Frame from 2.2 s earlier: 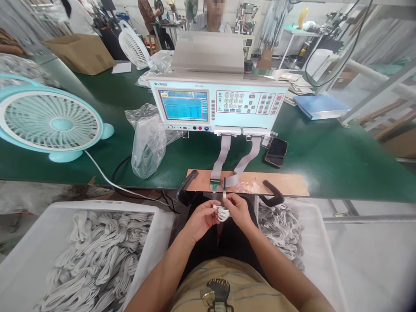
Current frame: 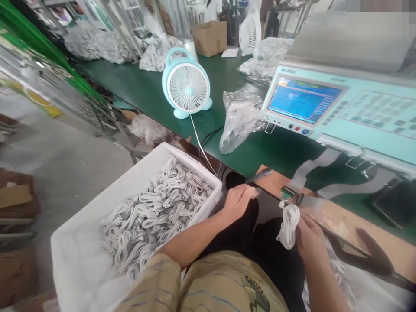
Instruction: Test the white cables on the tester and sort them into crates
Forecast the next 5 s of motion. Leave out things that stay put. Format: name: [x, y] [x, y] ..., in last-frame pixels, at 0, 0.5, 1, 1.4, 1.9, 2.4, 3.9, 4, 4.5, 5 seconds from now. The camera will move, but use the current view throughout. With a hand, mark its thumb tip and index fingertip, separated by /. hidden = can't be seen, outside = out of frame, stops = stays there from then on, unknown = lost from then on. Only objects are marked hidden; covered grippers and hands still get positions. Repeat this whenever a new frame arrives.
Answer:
coiled white cable: hidden hidden hidden [252, 226] [272, 228] [279, 243] [296, 235] [294, 233] [294, 230] [291, 226]
right hand: [293, 213]/[292, 209] [293, 214]/[291, 210] [299, 212]/[291, 209] [302, 213]/[291, 210] [300, 215]/[293, 220] unknown

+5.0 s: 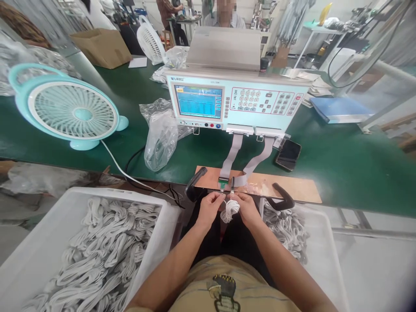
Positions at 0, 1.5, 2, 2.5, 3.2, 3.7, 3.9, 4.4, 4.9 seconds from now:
coiled white cable: hidden hidden hidden [98, 231] [214, 231] [220, 240] [225, 242] [224, 219] [230, 221]
left hand: [225, 196]/[225, 199] [134, 210]/[134, 213] [138, 225]/[129, 228] [77, 237]/[77, 234] [226, 190]/[224, 202] [220, 201]/[225, 211] [222, 198]/[226, 207] [230, 224]/[229, 215] [229, 209]/[230, 214]

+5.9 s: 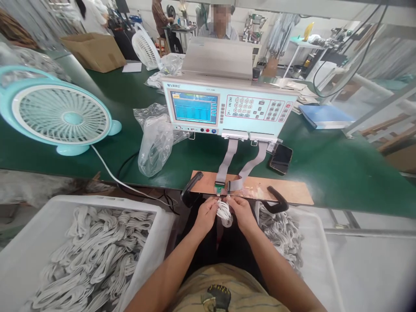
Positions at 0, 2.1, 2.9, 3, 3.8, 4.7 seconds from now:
coiled white cable: [224, 213] [219, 211] [220, 211] [219, 206] [220, 209] hidden
coiled white cable: hidden hidden hidden hidden [208, 228] [233, 237]
left hand: [219, 202]/[222, 210] [146, 215]/[146, 210] [83, 233]/[82, 235] [71, 235]/[72, 237] [221, 198]/[221, 206] [225, 216]/[227, 215]
right hand: [227, 198]/[224, 201] [226, 198]/[224, 204] [225, 200]/[224, 200] [225, 200]/[224, 200] [227, 200]/[226, 205] [249, 231]/[248, 228]

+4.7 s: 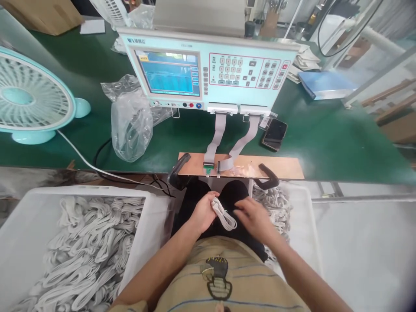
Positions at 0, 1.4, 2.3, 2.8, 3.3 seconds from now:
coiled white cable: [224, 215] [223, 210] [215, 196] [212, 192] [213, 192]
left hand: [215, 197]/[218, 195] [224, 197]/[222, 200] [211, 186]/[212, 191] [209, 180]/[210, 189] [208, 180]/[214, 180]
right hand: [240, 208]/[239, 205] [228, 200]/[226, 203] [216, 180]/[216, 186] [216, 178]/[215, 183] [216, 179]/[214, 183]

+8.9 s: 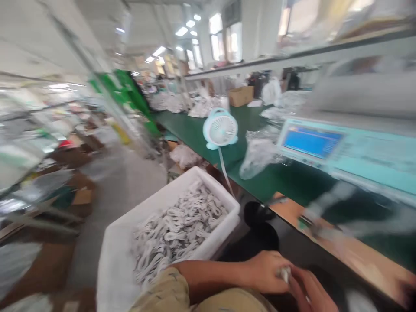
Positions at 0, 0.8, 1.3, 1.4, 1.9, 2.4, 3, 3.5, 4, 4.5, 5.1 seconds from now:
coiled white cable: [285, 275] [302, 257] [298, 252] [296, 251] [296, 248] [297, 247] [298, 246] [292, 244] [291, 246] [293, 245] [298, 248]
coiled white cable: hidden hidden hidden hidden hidden hidden hidden hidden hidden [213, 207] [271, 246]
left hand: [287, 287]/[293, 279] [303, 246]/[301, 246] [301, 240]/[301, 242] [301, 239]/[300, 243] [298, 233]/[295, 240] [298, 231]/[302, 238] [301, 230]/[303, 236] [223, 194]/[225, 196] [215, 221]/[210, 221] [231, 196]/[232, 195] [299, 227]/[299, 235]

